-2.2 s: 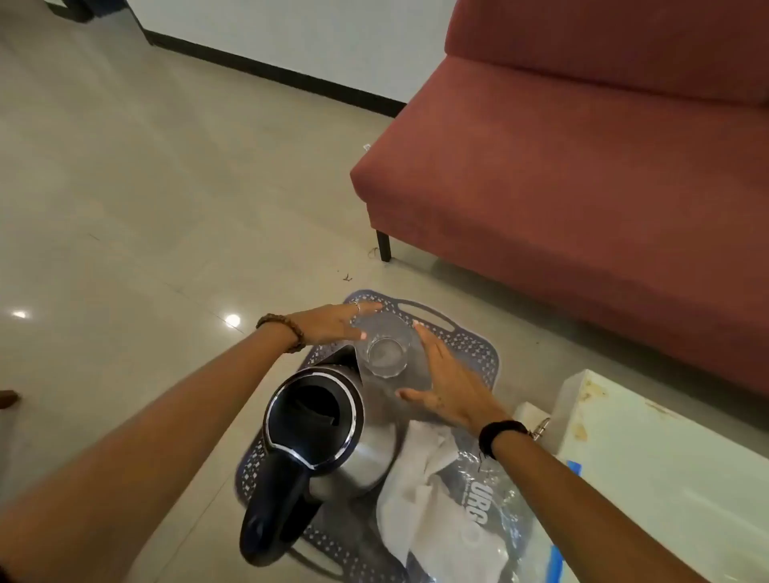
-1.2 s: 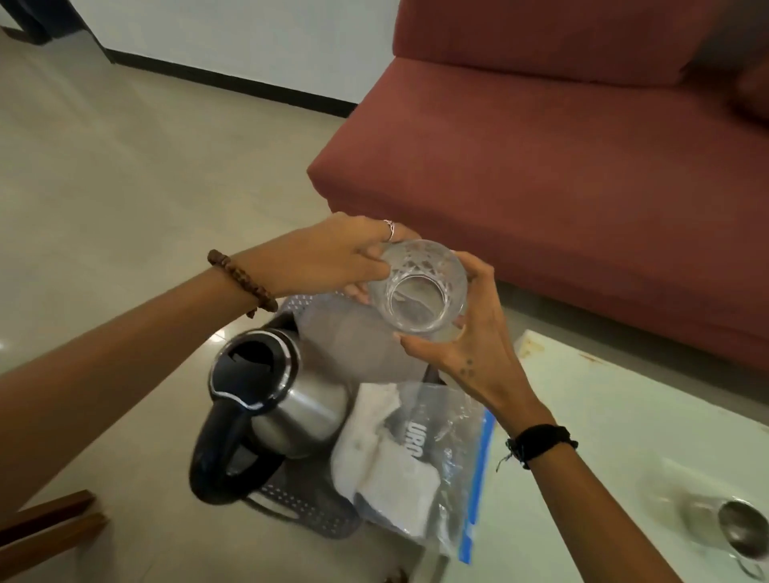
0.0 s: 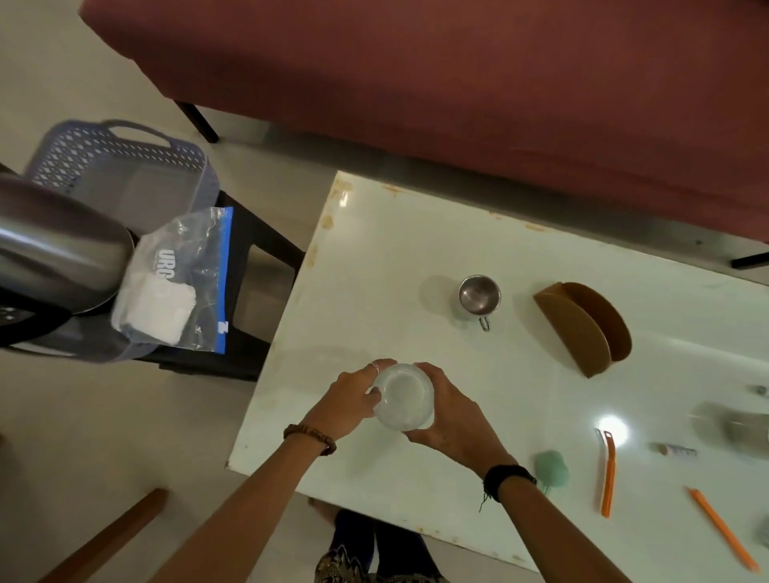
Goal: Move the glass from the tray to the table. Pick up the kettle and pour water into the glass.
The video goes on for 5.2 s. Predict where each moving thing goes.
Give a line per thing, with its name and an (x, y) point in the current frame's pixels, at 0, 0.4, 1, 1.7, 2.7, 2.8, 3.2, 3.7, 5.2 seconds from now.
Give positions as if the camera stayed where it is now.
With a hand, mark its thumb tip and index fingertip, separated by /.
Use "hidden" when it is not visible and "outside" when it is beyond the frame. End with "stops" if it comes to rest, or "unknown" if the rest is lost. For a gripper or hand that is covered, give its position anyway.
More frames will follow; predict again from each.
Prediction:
clear drinking glass: (402, 397) (399, 385) (395, 378) stops
steel kettle with black handle: (48, 252) (48, 252) (48, 252) (48, 252) outside outside outside (389, 380) (466, 497)
left hand: (372, 390)/(395, 361) (369, 376)/(388, 349) (336, 386)/(324, 345) outside outside outside outside (341, 435)/(324, 401) (373, 399)/(364, 364)
right hand: (397, 431)/(410, 366) (389, 418)/(406, 356) (388, 402)/(389, 347) outside outside outside outside outside (421, 532)/(464, 570)

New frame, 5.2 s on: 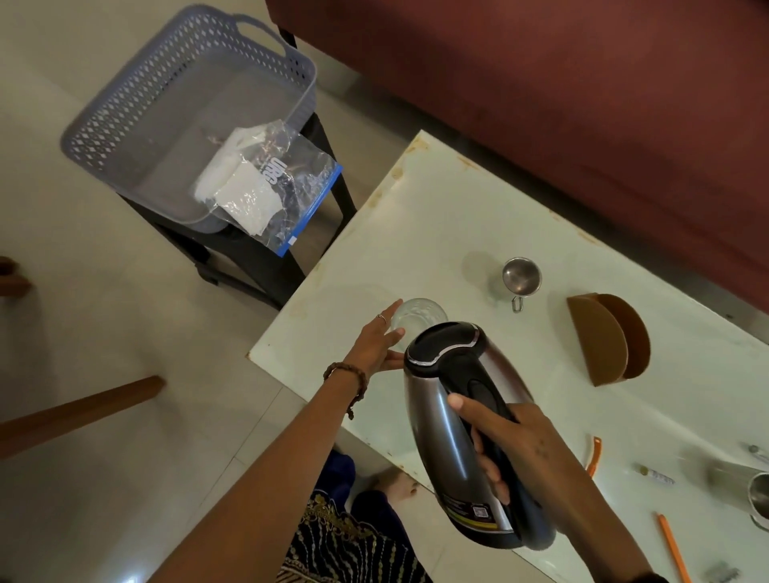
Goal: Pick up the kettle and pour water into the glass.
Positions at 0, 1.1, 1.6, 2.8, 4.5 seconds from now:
steel kettle with black handle: (472, 427) (486, 454) (493, 465) (490, 458) (494, 467)
right hand: (455, 405)/(473, 458) (476, 424)/(485, 479) (483, 433)/(492, 493) (472, 417)/(484, 473) (470, 400)/(491, 483)

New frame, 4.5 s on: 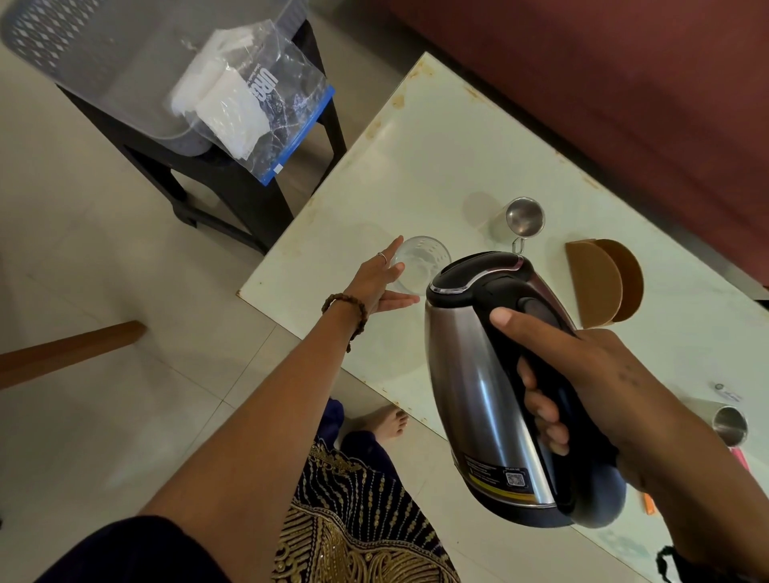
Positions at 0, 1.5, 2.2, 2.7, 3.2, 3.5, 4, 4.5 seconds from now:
steel kettle with black handle: (511, 385) (511, 381) (512, 379) (513, 376) (513, 374) (511, 375) (508, 372) (497, 371)
right hand: (497, 314)/(518, 393) (502, 322)/(515, 390) (509, 320)/(513, 385) (500, 308)/(518, 382) (494, 303)/(518, 380) (486, 306)/(524, 384) (483, 310)/(525, 387) (486, 317)/(502, 387)

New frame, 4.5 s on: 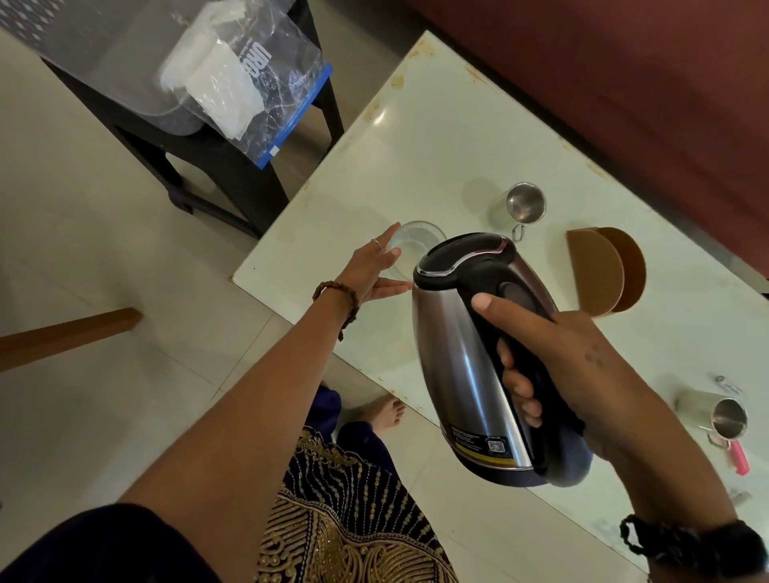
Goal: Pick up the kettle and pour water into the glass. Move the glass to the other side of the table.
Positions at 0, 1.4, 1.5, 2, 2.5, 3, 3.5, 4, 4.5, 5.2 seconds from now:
clear drinking glass: (416, 249) (416, 249) (416, 249) (416, 249) (416, 249) (416, 249) (416, 249) (415, 255) (415, 261) (682, 350)
steel kettle with black handle: (493, 357) outside outside outside outside outside stops
left hand: (403, 249)/(400, 224) outside outside (31, 49)/outside (32, 43)/outside (49, 70)/outside (363, 282)/(359, 215) (408, 285)/(418, 218) (409, 288)/(435, 231) (677, 386)/(745, 333)
right hand: (481, 299)/(496, 372) outside outside outside outside (30, 32)/(57, 4) (450, 265)/(461, 238) (395, 284)/(434, 234) (398, 285)/(440, 237) (692, 381)/(752, 335)

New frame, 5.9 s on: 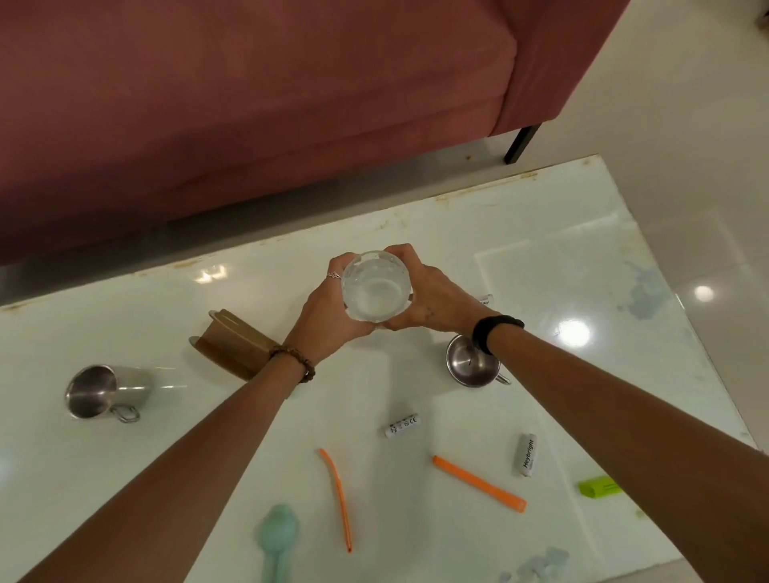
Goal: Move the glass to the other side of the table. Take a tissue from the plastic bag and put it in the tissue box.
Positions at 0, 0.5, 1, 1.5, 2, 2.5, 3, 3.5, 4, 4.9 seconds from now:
left hand: (385, 323)/(360, 257) (387, 311)/(360, 249) (334, 353)/(313, 306) outside outside outside outside outside outside outside
right hand: (372, 325)/(380, 256) (376, 318)/(382, 251) (364, 345)/(377, 297) outside outside outside outside outside outside outside/(72, 582)

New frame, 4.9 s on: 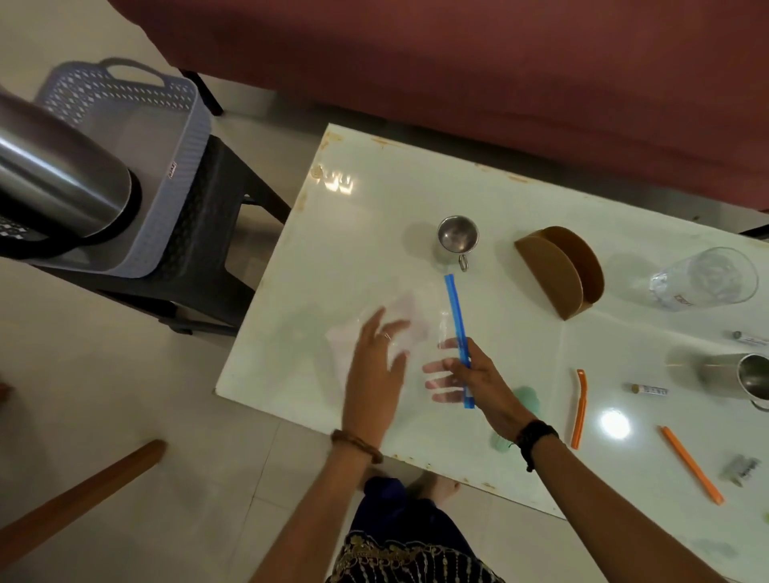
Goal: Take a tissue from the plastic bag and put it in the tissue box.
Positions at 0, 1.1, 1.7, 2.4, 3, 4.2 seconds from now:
clear plastic bag with blue zip: (399, 349) (395, 349) (395, 349) (403, 354) (406, 365) (394, 360)
white tissue: hidden hidden hidden hidden (410, 347) (508, 345)
left hand: (406, 350)/(409, 319) (432, 353)/(435, 359) (433, 357)/(433, 364) (432, 368)/(432, 371) (452, 382)/(437, 346) (430, 320)/(419, 292)
right hand: (446, 359)/(438, 349) (437, 358)/(432, 352) (440, 367)/(428, 358) (468, 376)/(463, 371) (436, 356)/(441, 344) (528, 317)/(534, 323)

